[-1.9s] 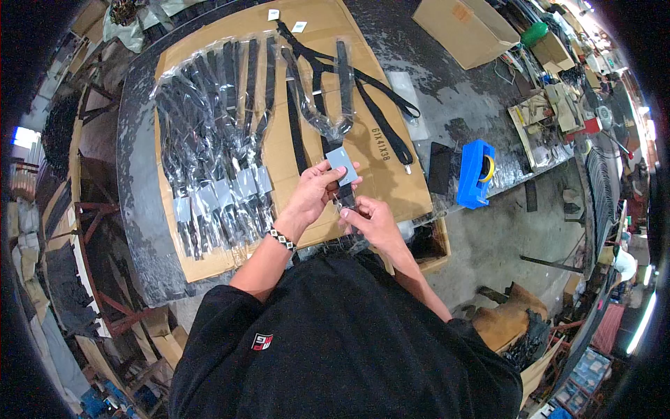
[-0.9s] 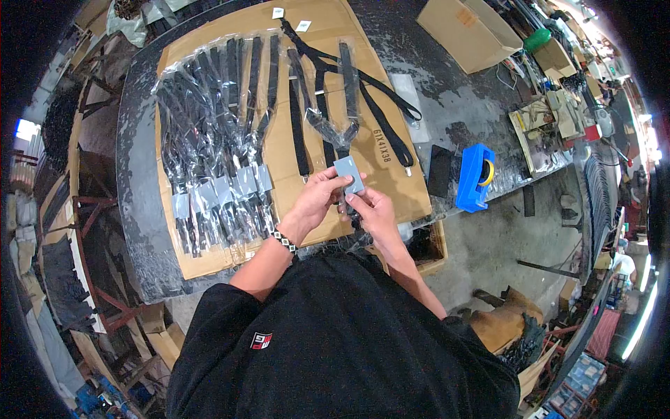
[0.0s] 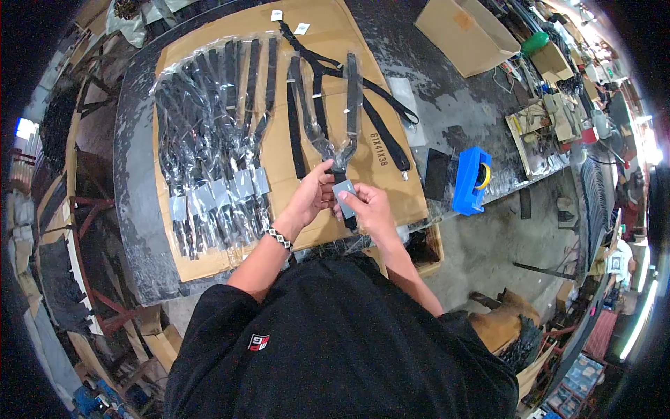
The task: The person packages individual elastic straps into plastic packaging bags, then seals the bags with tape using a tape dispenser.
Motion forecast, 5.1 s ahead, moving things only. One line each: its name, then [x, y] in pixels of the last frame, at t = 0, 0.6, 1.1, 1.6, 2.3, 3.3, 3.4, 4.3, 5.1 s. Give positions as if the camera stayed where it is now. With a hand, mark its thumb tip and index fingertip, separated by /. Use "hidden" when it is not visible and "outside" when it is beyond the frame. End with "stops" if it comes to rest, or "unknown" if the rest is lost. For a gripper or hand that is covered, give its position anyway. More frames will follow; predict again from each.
black suspenders in clear plastic bag with grey tag: [337, 166] [351, 148] [340, 132] [351, 145] [348, 148] [346, 148] [346, 147] [338, 141] [345, 140]
left hand: [330, 164]/[342, 178] [340, 148]/[347, 146] [327, 127]/[340, 123] [343, 147]/[351, 140] [342, 148]/[350, 141] [341, 154]/[346, 152] [341, 154]/[345, 153] [334, 150]/[337, 136] [340, 152]/[346, 135]
right hand: [343, 193]/[340, 194] [346, 185]/[348, 187] [353, 189]/[351, 183] [352, 185]/[354, 187] [356, 181]/[353, 182] [349, 175]/[346, 177] [351, 176]/[349, 178] [344, 188]/[343, 177] [352, 192]/[356, 175]

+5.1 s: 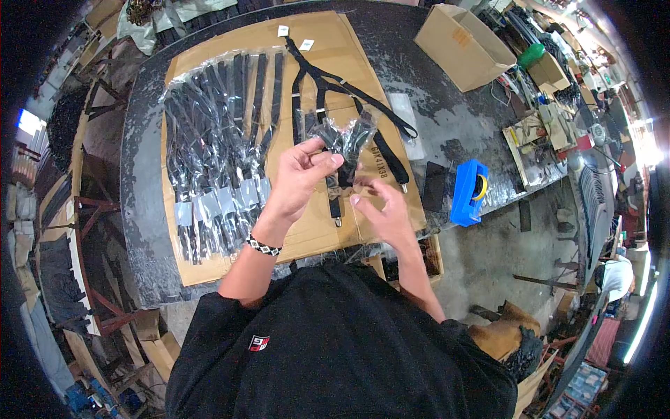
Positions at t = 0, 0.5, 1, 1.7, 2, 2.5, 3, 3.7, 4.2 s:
black suspenders in clear plastic bag with grey tag: [347, 150] [349, 158] [349, 162] stops
left hand: [341, 160]/[348, 145] [346, 169]/[350, 152] [344, 174]/[346, 165] [341, 179]/[346, 164] [340, 181]/[343, 168] [339, 179]/[342, 178] [341, 184]/[346, 176] [342, 184]/[335, 183] [340, 182]/[336, 177]
right hand: [353, 199]/[356, 183] [360, 175]/[361, 172] [358, 179]/[359, 176] [355, 181]/[355, 179] [355, 183]/[357, 184] [356, 185]/[359, 189] [355, 185]/[355, 186] [355, 188]/[355, 188] [495, 202]/[492, 202]

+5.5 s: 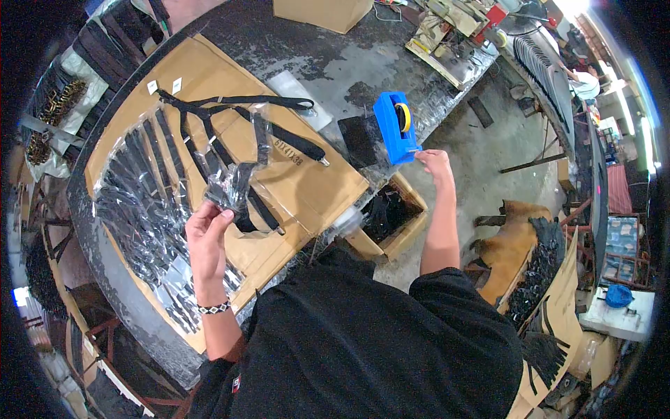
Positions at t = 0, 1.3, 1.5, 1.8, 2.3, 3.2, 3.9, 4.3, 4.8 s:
piece of clear tape: [415, 152] [234, 205] [236, 204] [237, 201] [234, 198] hidden hidden hidden hidden
left hand: [229, 214]/[225, 195] [235, 210]/[231, 213] [236, 210]/[231, 213] [233, 210]/[233, 212] [235, 211]/[233, 214] [245, 216]/[237, 206] [244, 212]/[236, 196] [247, 214]/[238, 198] [239, 206]/[236, 204]
right hand: [417, 154]/[416, 157] [240, 200]/[240, 200] [241, 198]/[242, 198] [242, 198]/[242, 196] [241, 206]/[239, 189] [233, 195]/[239, 151] [234, 188]/[233, 158] [237, 188]/[238, 158] [238, 197]/[234, 165]

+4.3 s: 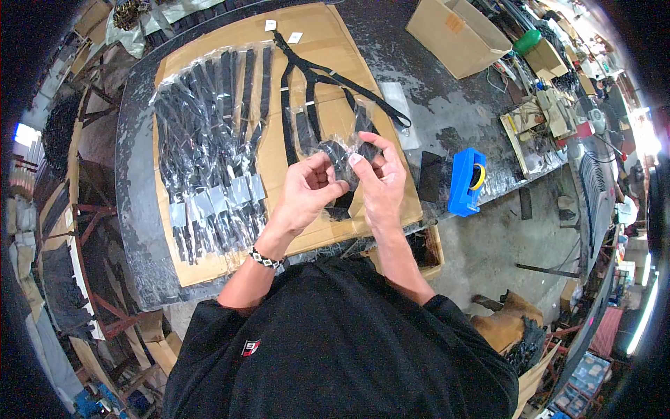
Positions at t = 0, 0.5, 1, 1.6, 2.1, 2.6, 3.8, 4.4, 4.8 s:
black suspenders in clear plastic bag with grey tag: [345, 161] [345, 162] [345, 165] [346, 165] [345, 167] [351, 173] [346, 180] [345, 164] [349, 180]
left hand: [345, 186]/[344, 168] [347, 176]/[343, 172] [347, 202]/[346, 171] [353, 191]/[351, 166] [348, 189]/[345, 175] [335, 181]/[342, 173] [332, 181]/[348, 161] [341, 179]/[341, 171] [343, 189]/[347, 175]
right hand: [352, 159]/[364, 135] [349, 167]/[359, 139] [352, 166]/[363, 141] [351, 168]/[362, 142] [350, 169]/[361, 142] [368, 160]/[370, 146] [361, 227]/[355, 221] [385, 167]/[376, 159] [360, 180]/[362, 182]

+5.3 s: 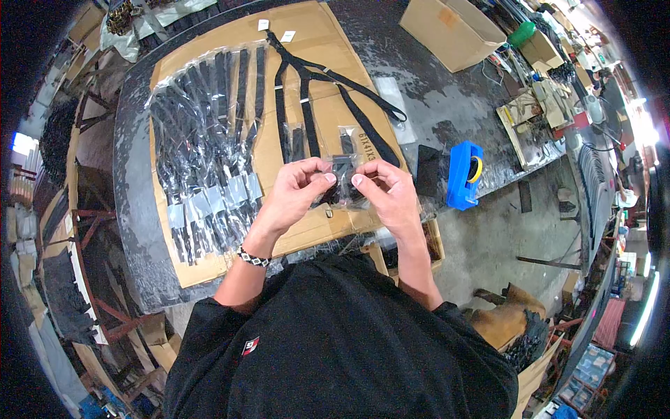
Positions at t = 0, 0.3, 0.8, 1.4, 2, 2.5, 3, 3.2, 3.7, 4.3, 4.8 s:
black suspenders in clear plastic bag with grey tag: [342, 178] [346, 177] [349, 180] stops
piece of clear tape: hidden hidden hidden hidden [473, 196] [470, 205] [453, 208] [417, 195] [357, 180] stops
left hand: [332, 178]/[335, 177] [336, 180]/[339, 180] [340, 182]/[341, 180] [343, 180]/[343, 176] [340, 179]/[340, 173] [340, 177]/[339, 172] [342, 179]/[342, 175] [349, 177]/[350, 175] [351, 181]/[350, 181] stops
right hand: [355, 178]/[357, 179] [359, 181]/[361, 181] [361, 178]/[361, 180] [486, 188]/[484, 190] [474, 193]/[472, 194] [472, 208]/[468, 209] [456, 212]/[455, 211] [422, 199]/[418, 197] [364, 185]/[362, 181] [363, 186]/[363, 181] [360, 188]/[366, 175]

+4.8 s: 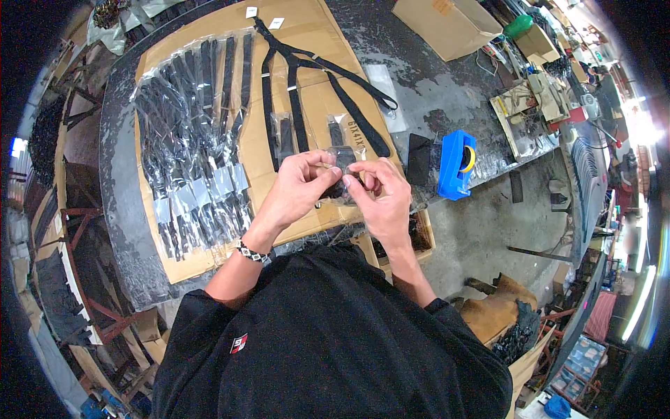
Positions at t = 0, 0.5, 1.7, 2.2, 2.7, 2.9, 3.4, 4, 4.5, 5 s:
black suspenders in clear plastic bag with grey tag: [342, 170] [342, 171] [341, 175] [340, 178] [342, 177] [340, 175] [340, 175] [344, 172] [343, 175] [379, 167]
left hand: [338, 171]/[338, 174] [338, 173]/[337, 176] [348, 180]/[328, 185] [344, 195]/[328, 184] [345, 197]/[338, 178] [343, 188]/[334, 177] [344, 193]/[329, 181] [343, 193]/[337, 182] [346, 200]/[345, 176] [357, 216]/[355, 194]
right hand: [349, 179]/[355, 166] [353, 175]/[374, 147] [348, 171]/[365, 133] [344, 177]/[361, 137] [349, 174]/[363, 137] [345, 180]/[356, 137] [347, 174]/[356, 137] [351, 170]/[361, 135] [356, 164]/[361, 138] [406, 141]/[417, 106]

